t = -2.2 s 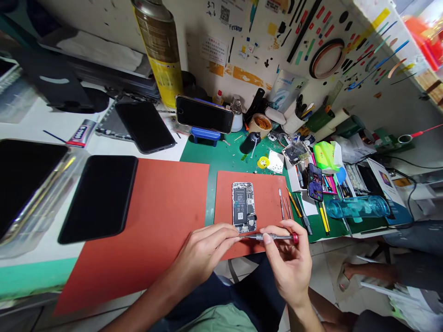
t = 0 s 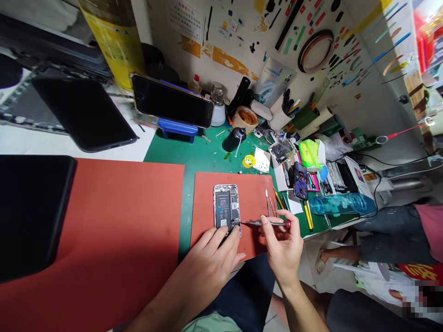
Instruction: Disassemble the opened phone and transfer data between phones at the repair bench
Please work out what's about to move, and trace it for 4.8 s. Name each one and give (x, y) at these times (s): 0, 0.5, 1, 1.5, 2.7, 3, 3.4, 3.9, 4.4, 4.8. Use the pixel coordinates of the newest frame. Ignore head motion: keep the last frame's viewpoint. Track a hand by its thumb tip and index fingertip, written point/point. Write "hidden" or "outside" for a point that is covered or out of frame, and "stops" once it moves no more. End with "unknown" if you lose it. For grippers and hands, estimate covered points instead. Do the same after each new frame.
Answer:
silver screwdriver with red cap: (267, 223) (267, 224) (264, 226) (256, 223) (256, 220) (256, 220) (270, 213) (271, 208) (262, 230) (265, 236)
left hand: (241, 252)/(241, 236) (241, 252)/(242, 235) (242, 253)/(242, 235) (238, 253)/(243, 239) (238, 251)/(243, 238) (238, 250)/(242, 237) (239, 249)/(242, 236) (226, 238)/(233, 235) (227, 241)/(233, 245) (228, 241)/(230, 247)
right hand: (265, 222)/(276, 213) (264, 222)/(275, 214) (258, 226)/(265, 215) (249, 225)/(251, 223) (251, 220)/(250, 220) (252, 219)/(251, 219) (268, 213)/(274, 211) (271, 206)/(279, 209) (264, 219)/(273, 223) (263, 230)/(273, 231)

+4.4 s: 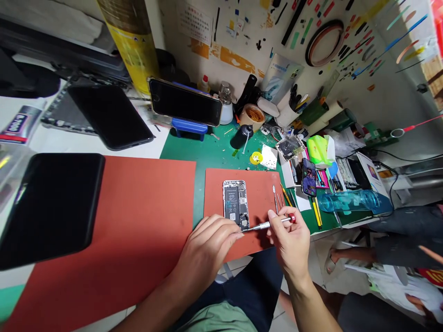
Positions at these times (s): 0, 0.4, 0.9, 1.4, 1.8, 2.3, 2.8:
silver screwdriver with red cap: (269, 223) (271, 229) (270, 234) (263, 220) (258, 219) (255, 219) (254, 220)
left hand: (236, 232)/(241, 236) (237, 232)/(239, 239) (244, 238)/(243, 235) (248, 247)/(247, 238) (250, 248)/(249, 237) (247, 246)/(249, 238) (246, 245)/(249, 237)
right hand: (270, 212)/(280, 217) (270, 223)/(280, 224) (269, 236)/(277, 229) (264, 224)/(268, 219) (259, 226)/(258, 221) (255, 221)/(253, 219) (255, 223)/(252, 220)

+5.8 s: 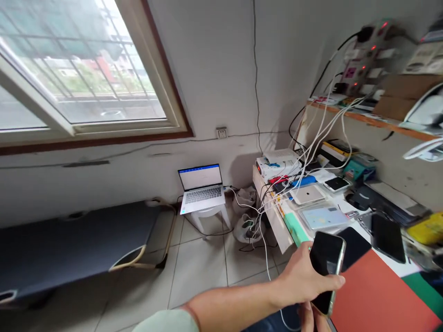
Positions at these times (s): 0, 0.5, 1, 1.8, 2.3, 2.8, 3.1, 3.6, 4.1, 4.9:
smartphone in gold-edged case: (325, 270) (305, 240) (318, 281) outside outside outside outside outside (393, 324) (393, 324)
left hand: (346, 285)/(320, 254) (319, 248)/(304, 230) (336, 287)/(329, 261) outside (410, 323)/(410, 331) unknown

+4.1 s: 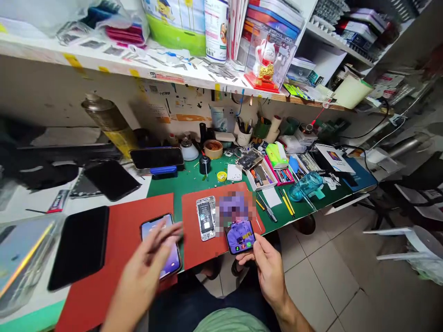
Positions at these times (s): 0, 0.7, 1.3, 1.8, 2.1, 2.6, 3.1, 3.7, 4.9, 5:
smartphone with purple cartoon wallpaper: (237, 224) (216, 249) (207, 275) (155, 285) (132, 301) (178, 272) (208, 265) (207, 268) stops
SIM ejector pin: hidden hidden hidden hidden outside (210, 250) (229, 244) (225, 240) (221, 238) (222, 234)
right hand: (254, 241)/(242, 238) (248, 251)/(230, 261) (218, 211)/(214, 212) outside outside (214, 245)/(219, 239) (236, 241)/(233, 242) (231, 237)/(228, 239) (227, 237)/(225, 239) (232, 227)/(229, 228)

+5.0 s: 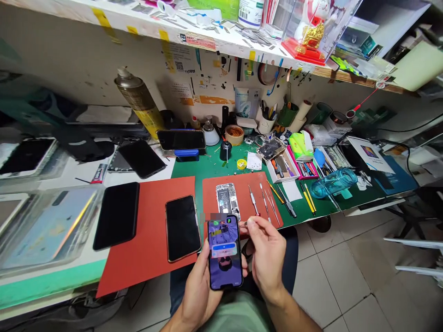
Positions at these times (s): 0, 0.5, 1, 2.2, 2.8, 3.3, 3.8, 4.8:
smartphone with purple cartoon wallpaper: (224, 252) (207, 242) (212, 245) (197, 248) (192, 250) (200, 245) (207, 219) (171, 184)
small SIM card tray: hidden hidden (231, 214) (251, 185) (255, 179) stops
left hand: (213, 242)/(234, 241) (200, 232)/(224, 231) (205, 233)/(226, 231) (186, 238)/(210, 233) (183, 240)/(209, 236) (196, 233)/(220, 236) (168, 216)/(187, 213) (165, 259)/(177, 244)
right hand: (254, 217)/(250, 217) (244, 202)/(242, 203) (228, 224)/(231, 215) (252, 184)/(249, 185) (259, 178)/(255, 180) (247, 182)/(244, 188) (238, 204)/(234, 211) (181, 180)/(199, 184)

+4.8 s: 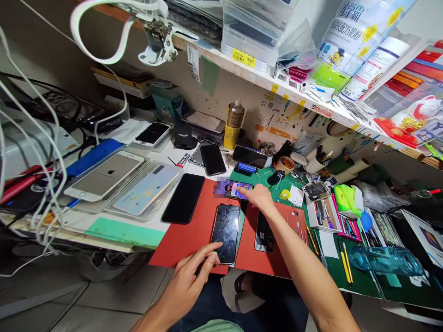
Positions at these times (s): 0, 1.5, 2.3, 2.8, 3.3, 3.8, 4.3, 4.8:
opened phone with exposed battery: (265, 231) (279, 228) (278, 235) (279, 237) (275, 229) (293, 230) (361, 227) (339, 218)
left hand: (216, 257)/(221, 246) (268, 239)/(255, 224) (274, 235)/(262, 218) (275, 238)/(266, 222) (276, 231)/(261, 212) (283, 233)/(266, 214) unknown
right hand: (237, 188)/(248, 197) (274, 241)/(266, 238) (296, 213)/(292, 212) (288, 222)/(282, 221) (286, 224)/(276, 221) (289, 240)/(276, 240) (346, 231)/(343, 233) (338, 226)/(340, 231)

